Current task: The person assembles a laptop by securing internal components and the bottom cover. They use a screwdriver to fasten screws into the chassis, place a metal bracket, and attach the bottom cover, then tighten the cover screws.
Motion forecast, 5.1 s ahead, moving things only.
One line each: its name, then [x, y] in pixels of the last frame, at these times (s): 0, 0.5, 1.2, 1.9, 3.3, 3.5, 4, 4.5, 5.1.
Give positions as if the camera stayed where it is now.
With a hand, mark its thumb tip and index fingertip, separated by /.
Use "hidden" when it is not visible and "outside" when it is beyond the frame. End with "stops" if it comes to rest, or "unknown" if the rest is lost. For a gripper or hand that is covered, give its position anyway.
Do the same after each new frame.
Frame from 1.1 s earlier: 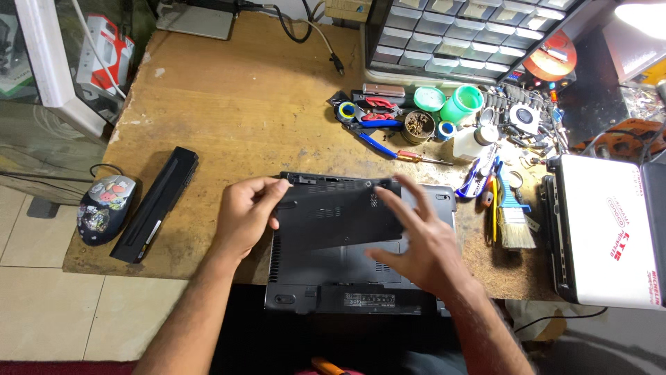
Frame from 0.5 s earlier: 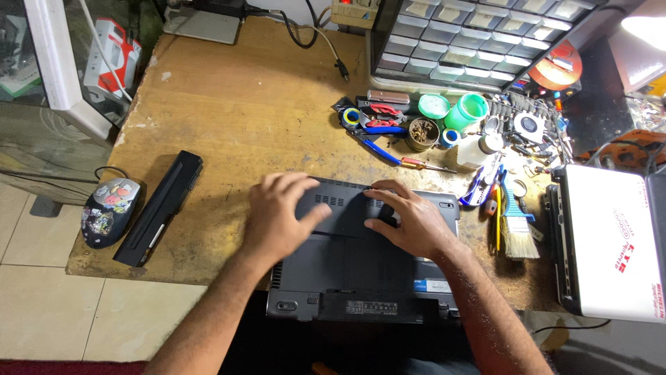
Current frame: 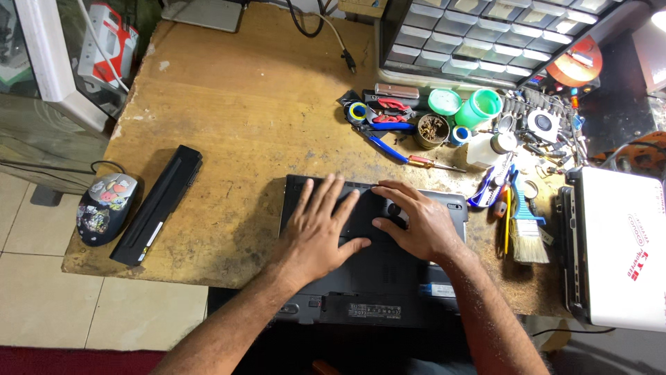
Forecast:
black vented laptop cover panel: [359, 211] [362, 210] [341, 211] stops
silver and black precision screwdriver: hidden hidden [439, 243] [406, 233] [389, 229] [376, 227] [360, 227] [358, 228] [354, 231]
left hand: [372, 244]/[356, 192] [359, 223]/[362, 200] [202, 226]/[205, 216] [302, 238]/[302, 235] [350, 261]/[355, 222] [350, 260]/[355, 222] [346, 257]/[350, 218] [346, 258]/[351, 221] [343, 255]/[348, 214]
right hand: [374, 220]/[374, 190] [373, 223]/[376, 192] [455, 238]/[450, 241] [420, 251]/[426, 245] [385, 234]/[387, 219] [375, 230]/[373, 217] [368, 230]/[359, 221] [360, 233]/[361, 220] [356, 229]/[348, 214]

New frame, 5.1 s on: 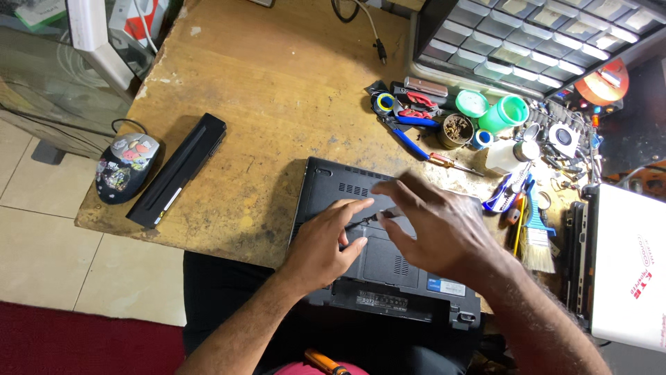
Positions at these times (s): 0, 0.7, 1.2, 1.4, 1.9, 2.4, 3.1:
silver and black precision screwdriver: [381, 216] [383, 217] [376, 224] [378, 222] [378, 221] [379, 225] [259, 182]
left hand: [362, 240]/[371, 201] [362, 239]/[369, 196] [362, 244]/[370, 200] [363, 242]/[371, 199] [364, 241]/[371, 200] [368, 240]/[369, 219] [266, 201]/[250, 181]
right hand: [383, 214]/[377, 198] [385, 215]/[381, 199] [377, 210]/[378, 199] [379, 209]/[381, 203] [379, 213]/[379, 201] [365, 233]/[367, 219] [414, 252]/[426, 227]

